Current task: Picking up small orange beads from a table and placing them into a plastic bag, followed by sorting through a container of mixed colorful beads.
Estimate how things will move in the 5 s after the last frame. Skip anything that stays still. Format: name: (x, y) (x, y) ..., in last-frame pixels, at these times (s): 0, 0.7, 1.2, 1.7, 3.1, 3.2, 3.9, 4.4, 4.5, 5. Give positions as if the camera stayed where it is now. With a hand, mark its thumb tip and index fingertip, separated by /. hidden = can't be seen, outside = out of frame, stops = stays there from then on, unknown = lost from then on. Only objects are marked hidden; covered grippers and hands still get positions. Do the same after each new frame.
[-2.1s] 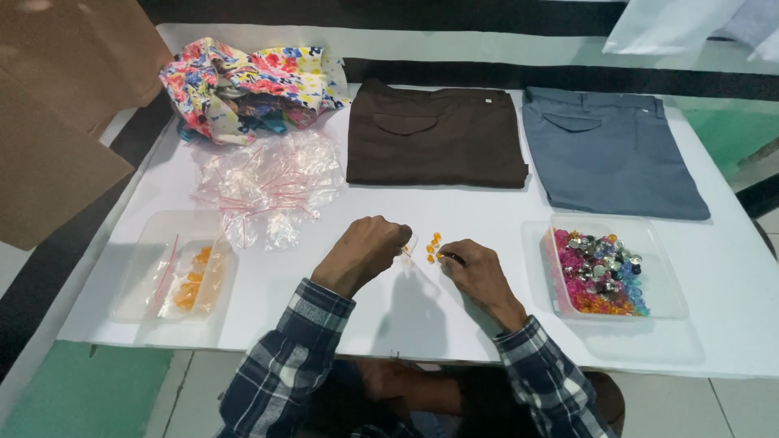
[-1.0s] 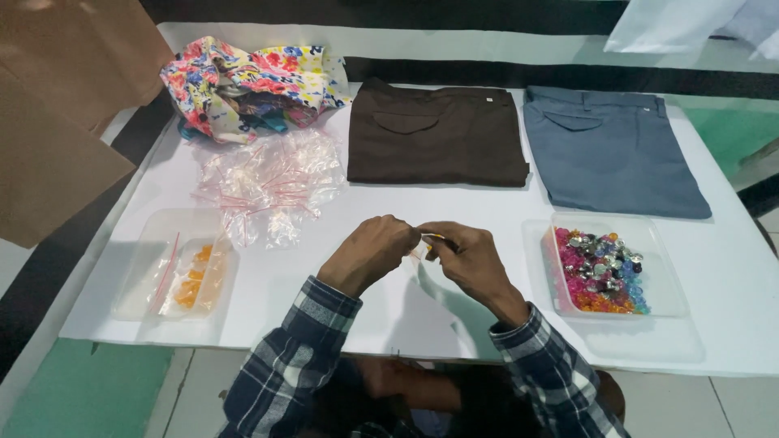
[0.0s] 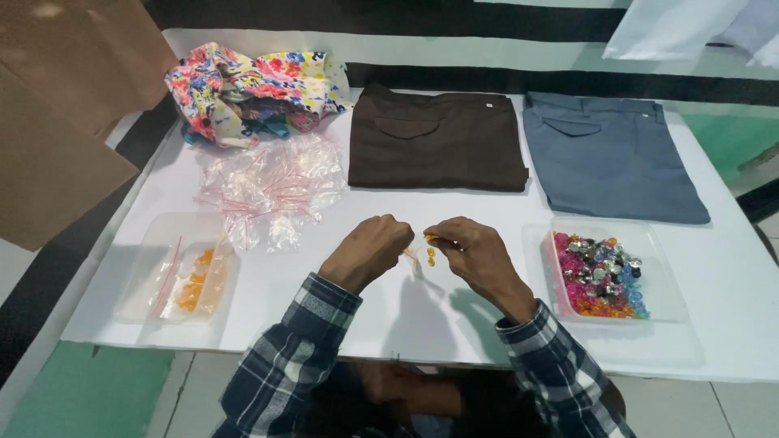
small clear zip bag: (410, 254) (409, 252) (400, 249) (402, 252) (428, 244) (429, 244) (413, 247) (409, 245) (409, 243) (381, 249)
left hand: (394, 249)/(392, 250) (393, 244)/(388, 247) (385, 244)/(380, 246) (387, 247)/(384, 248) (418, 244)/(422, 237) (417, 244)/(423, 216) (419, 243)/(415, 226) (415, 235)/(415, 229) (414, 231)/(414, 226) (381, 234)/(381, 230)
right hand: (435, 240)/(426, 231) (426, 240)/(418, 230) (432, 265)/(429, 258) (436, 262)/(431, 252) (433, 246)/(433, 234) (438, 243)/(435, 232) (426, 231)/(422, 229) (419, 229)/(416, 228) (418, 227)/(414, 226) (391, 254)/(388, 228)

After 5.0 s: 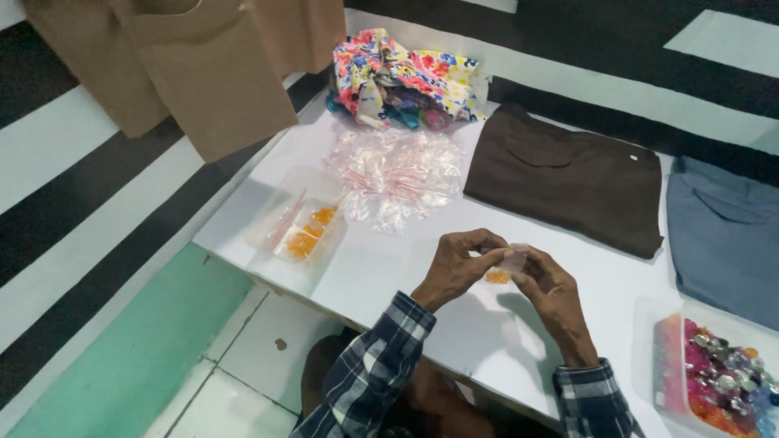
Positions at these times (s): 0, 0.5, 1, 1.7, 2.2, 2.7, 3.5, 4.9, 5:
small clear zip bag: (504, 266) (355, 224) (315, 202) (321, 205) (319, 205) (330, 207) hidden hidden hidden
left hand: (513, 253)/(514, 249) (333, 201)/(322, 189) (291, 190)/(282, 181) (314, 216)/(322, 200) (312, 215)/(319, 196) (305, 215)/(333, 182) (720, 362)/(750, 367) (713, 371)/(722, 369) (718, 370)/(725, 368)
right hand: (512, 274)/(512, 248) (367, 225)/(373, 210) (331, 190)/(324, 190) (321, 214)/(328, 212) (324, 214)/(324, 204) (393, 230)/(401, 218) outside/(760, 355) (772, 404)/(758, 396) outside/(773, 388)

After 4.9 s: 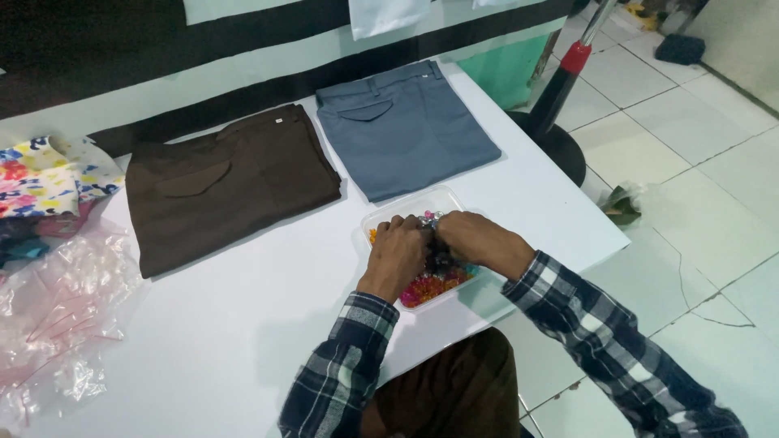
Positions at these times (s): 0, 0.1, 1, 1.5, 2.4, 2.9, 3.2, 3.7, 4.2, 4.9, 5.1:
bunch of orange beads: hidden hidden hidden hidden hidden hidden (387, 262) (444, 238) (465, 235) (459, 238) (459, 240)
left hand: (420, 249)/(427, 241) (420, 247)/(426, 239) (438, 256)/(440, 230) (434, 247)/(441, 229) (412, 248)/(421, 239) (420, 245)/(424, 230) (390, 271)/(385, 262) (423, 259)/(434, 249) (447, 246)/(446, 247) (442, 255)/(447, 255) (444, 255)/(449, 250)
right hand: (458, 241)/(452, 241) (456, 231)/(451, 230) (444, 239)/(429, 236) (444, 244)/(422, 234) (445, 242)/(440, 237) (431, 240)/(422, 229) (393, 267)/(382, 252) (446, 240)/(439, 231) (469, 236)/(458, 230) (465, 239)/(457, 228) (465, 241)/(456, 228)

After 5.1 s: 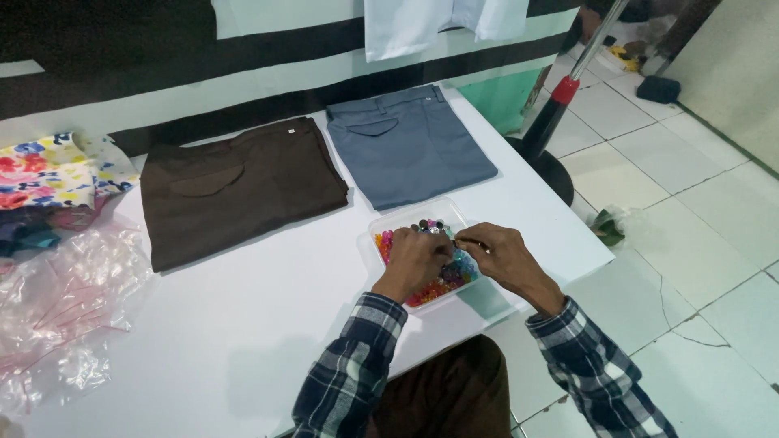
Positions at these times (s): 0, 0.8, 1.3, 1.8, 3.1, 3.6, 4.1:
bunch of orange beads: (458, 243) (453, 244) (411, 268) (272, 289) (273, 283) stops
left hand: (443, 258)/(447, 254) (453, 252)/(449, 231) (420, 275)/(409, 255) (272, 293)/(264, 282) (262, 285)/(255, 272) (430, 265)/(436, 256) (431, 266)/(427, 260)
right hand: (463, 244)/(455, 233) (460, 250)/(457, 236) (417, 272)/(413, 261) (280, 292)/(276, 282) (277, 290)/(272, 270) (465, 259)/(454, 259) (459, 264)/(457, 264)

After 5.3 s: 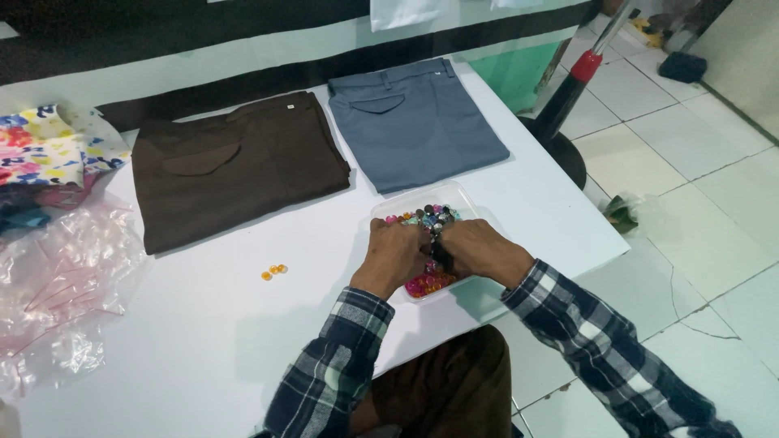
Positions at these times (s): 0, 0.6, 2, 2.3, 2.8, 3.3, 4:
bunch of orange beads: hidden hidden (456, 239) (457, 241) (458, 240) (430, 247) (274, 288)
left hand: (414, 255)/(424, 249) (412, 256)/(424, 248) (447, 250)/(449, 235) (449, 248)/(454, 234) (454, 251)/(462, 235) (424, 256)/(424, 243) (271, 300)/(267, 290)
right hand: (456, 255)/(457, 251) (448, 268)/(451, 262) (459, 251)/(449, 233) (461, 250)/(448, 231) (467, 250)/(454, 230) (434, 258)/(426, 234) (274, 292)/(269, 282)

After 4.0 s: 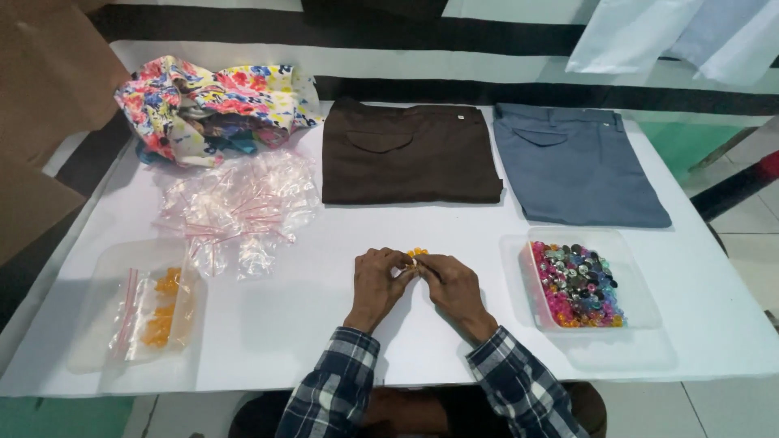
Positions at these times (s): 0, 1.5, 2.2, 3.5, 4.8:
left hand: (411, 274)/(410, 264) (414, 272)/(408, 257) (550, 281)/(565, 284) (542, 272)/(558, 269) (566, 280)/(579, 268)
right hand: (421, 268)/(419, 258) (428, 277)/(430, 257) (608, 299)/(591, 287) (585, 311)/(573, 306) (582, 287)/(576, 268)

